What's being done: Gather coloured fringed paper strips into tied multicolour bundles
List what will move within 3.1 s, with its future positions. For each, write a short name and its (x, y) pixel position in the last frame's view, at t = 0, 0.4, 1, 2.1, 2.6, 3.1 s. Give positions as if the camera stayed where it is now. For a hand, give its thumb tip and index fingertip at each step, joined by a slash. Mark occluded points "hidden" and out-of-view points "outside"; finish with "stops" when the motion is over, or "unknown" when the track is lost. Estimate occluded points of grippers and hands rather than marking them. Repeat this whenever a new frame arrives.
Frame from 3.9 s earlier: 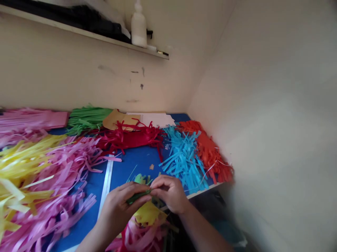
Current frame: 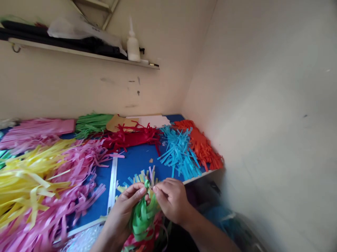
multicolour fringed paper bundle: (143, 213) (144, 215) (144, 216) (134, 208) (132, 212) (123, 213)
thin white ribbon: hidden hidden hidden (198, 196) (189, 232) (146, 184)

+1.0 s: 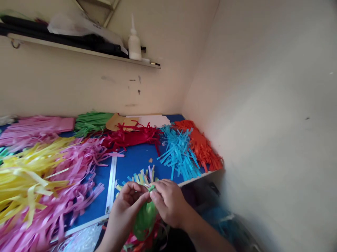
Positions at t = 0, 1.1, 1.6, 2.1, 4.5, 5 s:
multicolour fringed paper bundle: (143, 217) (133, 208) (131, 212) (122, 213) (136, 210) (138, 228)
thin white ribbon: hidden (197, 197) (188, 233) (146, 184) (148, 202) (156, 178)
left hand: (150, 193)/(140, 193) (149, 171)/(149, 172) (156, 178)/(150, 178) (137, 189)/(139, 175) (48, 225)/(53, 209) (147, 188)/(147, 189)

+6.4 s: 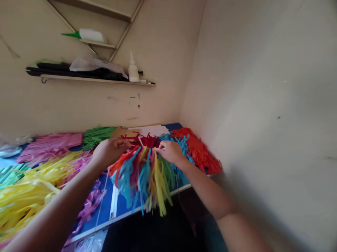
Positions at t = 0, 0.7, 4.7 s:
multicolour fringed paper bundle: (143, 174) (134, 180) (122, 213)
thin white ribbon: (145, 146) (151, 187) hidden
left hand: (131, 148)/(129, 151) (141, 196)/(146, 187) (142, 192)/(145, 196)
right hand: (155, 153)/(159, 155) (149, 179)/(151, 185) (160, 214)/(155, 169)

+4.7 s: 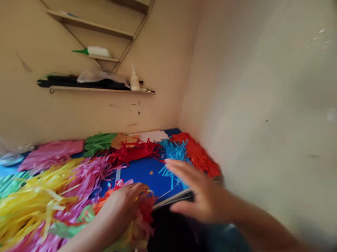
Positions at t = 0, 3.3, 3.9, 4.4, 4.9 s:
multicolour fringed paper bundle: (126, 213) (160, 181) (127, 159) (143, 170) (148, 176)
thin white ribbon: hidden (157, 172) (145, 169) stops
left hand: (145, 193)/(148, 197) (156, 184)/(158, 171) (129, 160)/(128, 159) (148, 177)/(147, 176) (154, 181)/(152, 180)
right hand: (163, 210)/(157, 170) (158, 162)/(158, 161) (166, 187)/(160, 196) (152, 184)/(150, 190) (151, 174)/(150, 177)

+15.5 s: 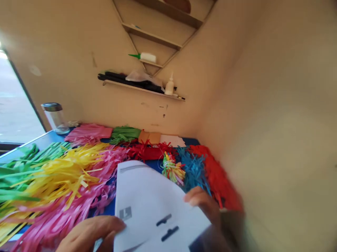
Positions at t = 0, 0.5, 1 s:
white printed packaging cards: (150, 210) (147, 190) (144, 186)
right hand: (197, 207)/(189, 209) (168, 211)/(171, 209) (158, 210)/(169, 202)

